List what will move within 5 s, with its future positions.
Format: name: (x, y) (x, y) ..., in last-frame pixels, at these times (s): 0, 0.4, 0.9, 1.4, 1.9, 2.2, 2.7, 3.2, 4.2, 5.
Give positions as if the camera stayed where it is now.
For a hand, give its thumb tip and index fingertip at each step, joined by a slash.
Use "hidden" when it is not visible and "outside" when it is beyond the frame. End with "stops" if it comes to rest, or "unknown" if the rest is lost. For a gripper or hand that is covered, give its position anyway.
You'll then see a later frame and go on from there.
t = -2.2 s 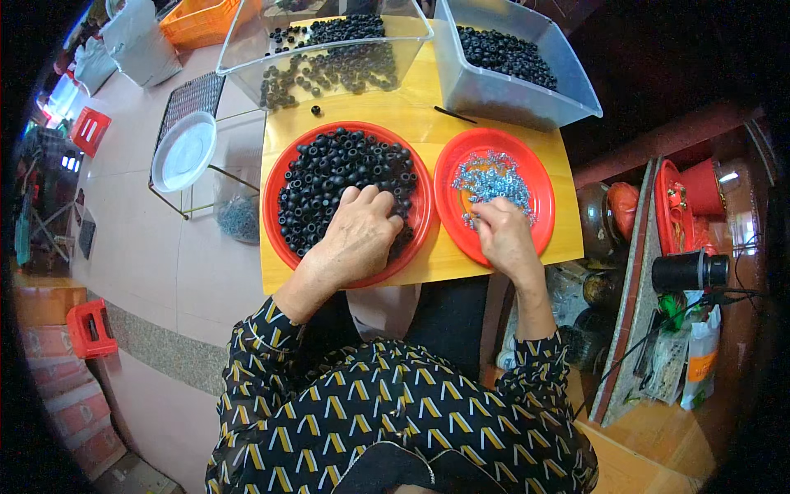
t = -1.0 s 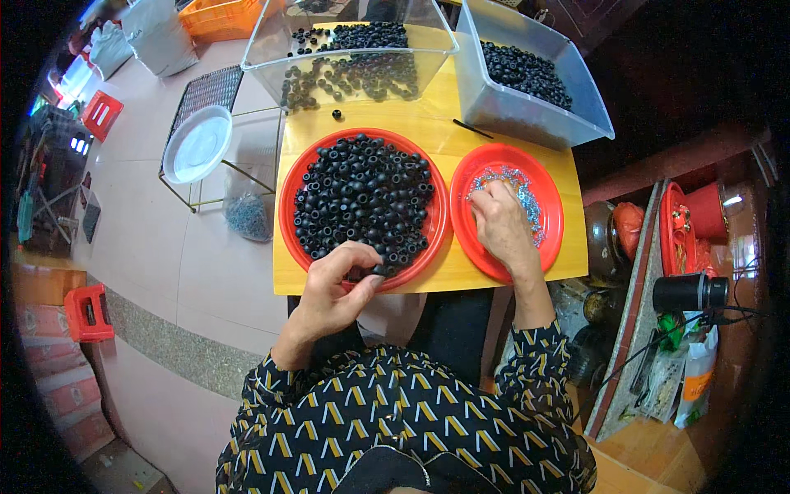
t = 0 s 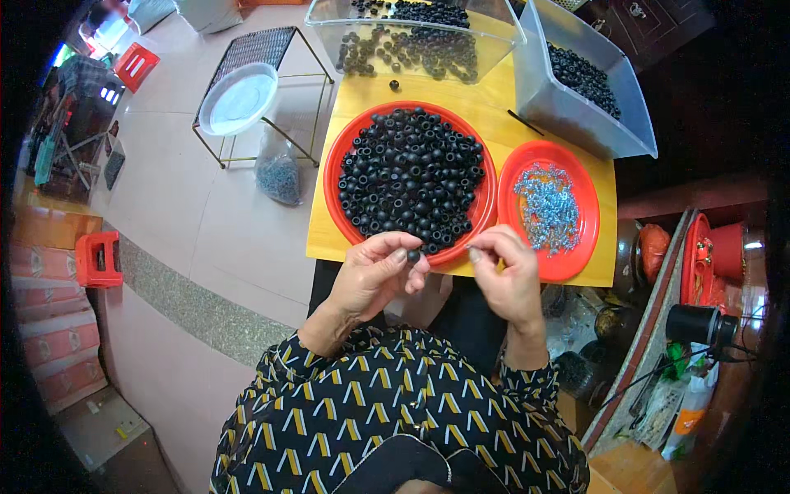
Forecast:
black round plastic bead: (413, 256) (417, 271) (422, 280) (413, 276) (403, 268) (403, 264) (408, 266) (412, 265) (411, 270) (416, 279)
small metal spring: (468, 248) (424, 276) hidden hidden hidden hidden hidden hidden hidden hidden
small black plastic plunger: hidden hidden hidden hidden hidden hidden hidden (468, 240) (430, 271) (423, 278)
left hand: (403, 255)/(416, 243) (402, 262)/(421, 258) (408, 273)/(425, 271) (403, 276)/(415, 267) (393, 269)/(405, 258) (393, 266)/(406, 254) (400, 267)/(410, 255) (404, 269)/(414, 252) (408, 278)/(411, 258) (418, 287)/(421, 273)
right hand: (475, 252)/(475, 245) (437, 280)/(434, 274) (438, 283)/(440, 278) (473, 235)/(472, 227) (473, 219)/(471, 213) (473, 216)/(470, 213) (472, 212)/(469, 208) (473, 241)/(466, 232) (439, 271)/(433, 259) (434, 272)/(431, 269)

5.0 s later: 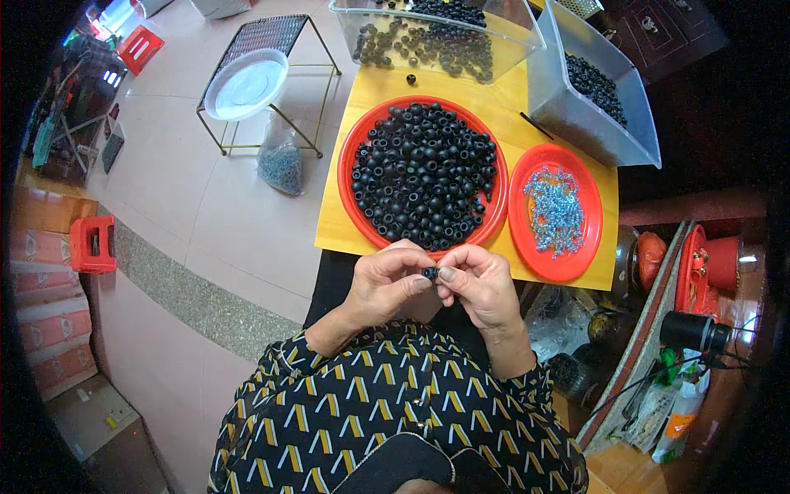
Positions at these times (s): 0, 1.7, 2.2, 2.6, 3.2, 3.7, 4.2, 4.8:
left hand: (430, 281)/(434, 267) (460, 238)/(464, 229) (459, 230)/(461, 224) (424, 174)/(435, 165) (462, 234)/(462, 228) (440, 236)/(455, 226) (424, 245)/(436, 237) (418, 256)/(431, 247)
right hand: (447, 267)/(443, 263) (490, 219)/(491, 212) (481, 211)/(479, 206) (480, 153)/(483, 143) (550, 223)/(551, 218) (527, 199)/(526, 197) (547, 206)/(547, 201) (447, 272)/(448, 263)

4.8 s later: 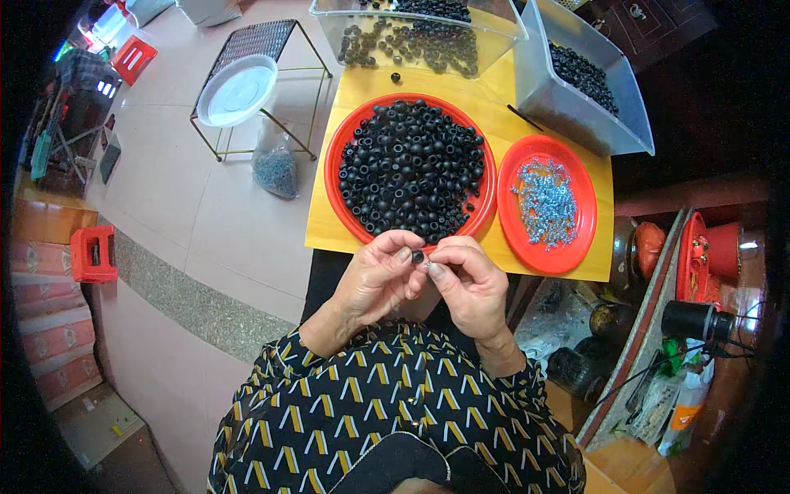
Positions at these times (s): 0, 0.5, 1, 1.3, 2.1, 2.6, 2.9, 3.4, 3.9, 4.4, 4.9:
black round plastic bead: (417, 257) (423, 267) (417, 261) (409, 254) (420, 263) (415, 263) (416, 267) (418, 281) (422, 295) (472, 215) hidden
small black plastic plunger: hidden hidden hidden hidden (455, 244) (432, 266) (424, 268) (424, 281) hidden hidden hidden
left hand: (405, 252)/(418, 242) (412, 265)/(422, 258) (405, 257)/(415, 252) (398, 252)/(408, 244) (414, 268)/(424, 252) (415, 272)/(417, 255) (416, 278)/(416, 260) (417, 289)/(420, 273) (423, 300)/(426, 289) (422, 282)/(425, 255) (403, 212)/(414, 195)
right hand: (435, 267)/(435, 258) (439, 272)/(435, 267) (469, 239)/(471, 228) (481, 207)/(481, 204) (462, 242)/(455, 232) (442, 265)/(438, 254) (435, 268)/(432, 258) (432, 278)/(425, 267) (433, 294)/(425, 289) (488, 218)/(479, 209) (595, 136)/(597, 125)

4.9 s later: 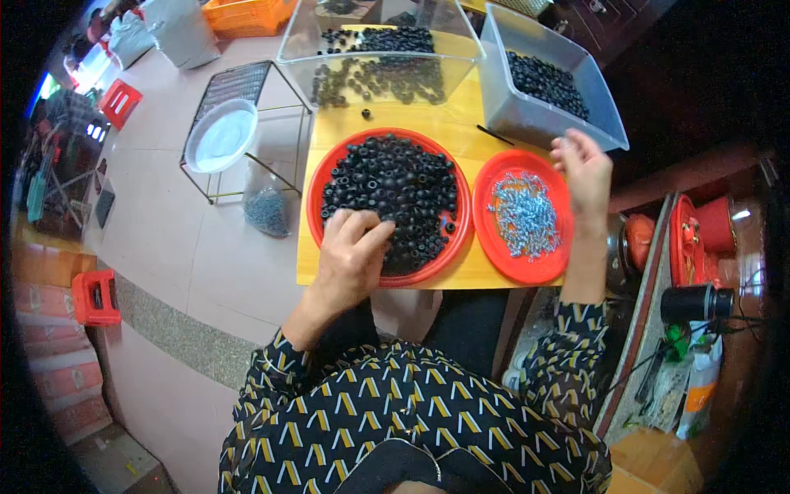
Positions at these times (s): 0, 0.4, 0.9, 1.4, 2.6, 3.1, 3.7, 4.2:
left hand: (384, 244)/(392, 227) (389, 229)/(400, 220) (401, 251)/(406, 241) (500, 248)/(503, 235) (516, 239)/(512, 243) (513, 235)/(507, 242) (515, 235)/(513, 231) (490, 227)/(493, 229)
right hand: (566, 143)/(567, 132) (515, 221)/(515, 211) (500, 209)/(501, 205) (518, 245)/(516, 236) (519, 240)/(515, 238) (526, 233)/(523, 228) (519, 238)/(516, 233) (519, 252)/(520, 246)

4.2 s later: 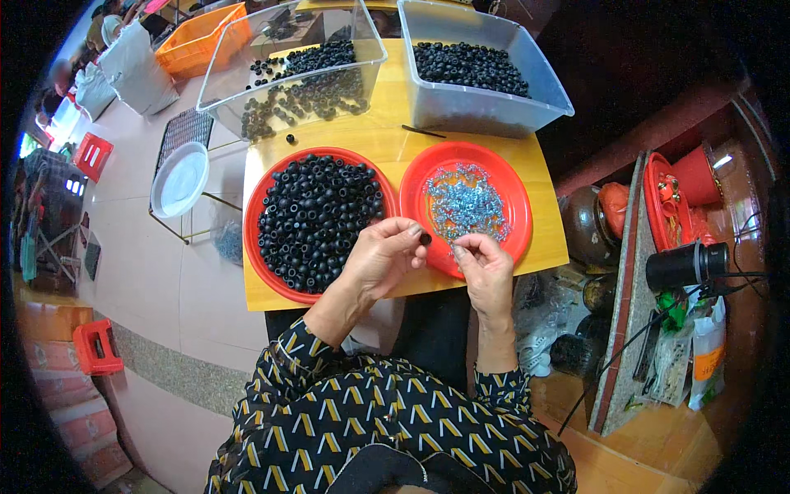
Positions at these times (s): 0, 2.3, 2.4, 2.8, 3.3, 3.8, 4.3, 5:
black round plastic bead: (425, 240) (333, 301) (333, 301) (334, 301) (326, 298) (326, 306) (331, 311) (335, 312)
small black plastic plunger: hidden hidden hidden hidden (345, 295) (333, 305) (336, 310) hidden
left hand: (416, 229)/(421, 230) (328, 308)/(329, 295) (328, 308)/(330, 295) (328, 307)/(331, 293) (324, 306)/(324, 287) (328, 315)/(326, 300) (332, 316)/(329, 304) (337, 318)/(333, 308)
right hand: (457, 248)/(457, 242) (389, 225)/(386, 220) (388, 226)/(386, 221) (389, 229)/(390, 225) (351, 294)/(343, 283) (341, 303)/(341, 297) (340, 309)/(344, 304) (344, 310)/(344, 303)

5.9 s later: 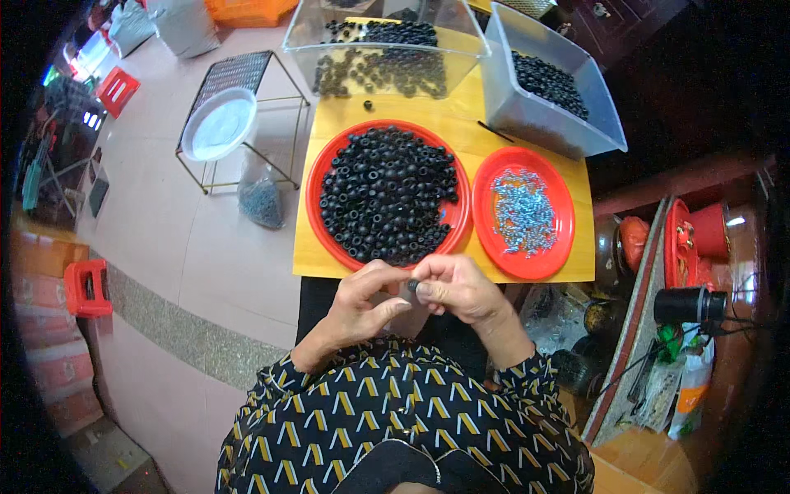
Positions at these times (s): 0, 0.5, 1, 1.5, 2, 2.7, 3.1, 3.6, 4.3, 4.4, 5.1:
black round plastic bead: hidden hidden hidden (415, 239) (393, 255) (406, 277) (404, 277) (395, 271) stops
small black plastic plunger: hidden hidden hidden hidden hidden hidden hidden hidden hidden (447, 215) (432, 257)
left hand: (407, 304)/(408, 281) (392, 285)/(395, 271) (408, 228)/(404, 222) (411, 249)/(411, 235) (386, 258)/(394, 241) (400, 285)/(403, 267) (402, 283)/(404, 267) (390, 278)/(395, 262) stops
right hand: (420, 284)/(414, 284) (555, 120)/(551, 119) (524, 248)/(523, 241) (496, 234)/(495, 231) (502, 234)/(498, 230) (421, 278)/(420, 271) (415, 289)/(414, 274) (448, 220)/(449, 216) (448, 212)/(451, 213) (450, 218)/(452, 218) (441, 258)/(435, 250)

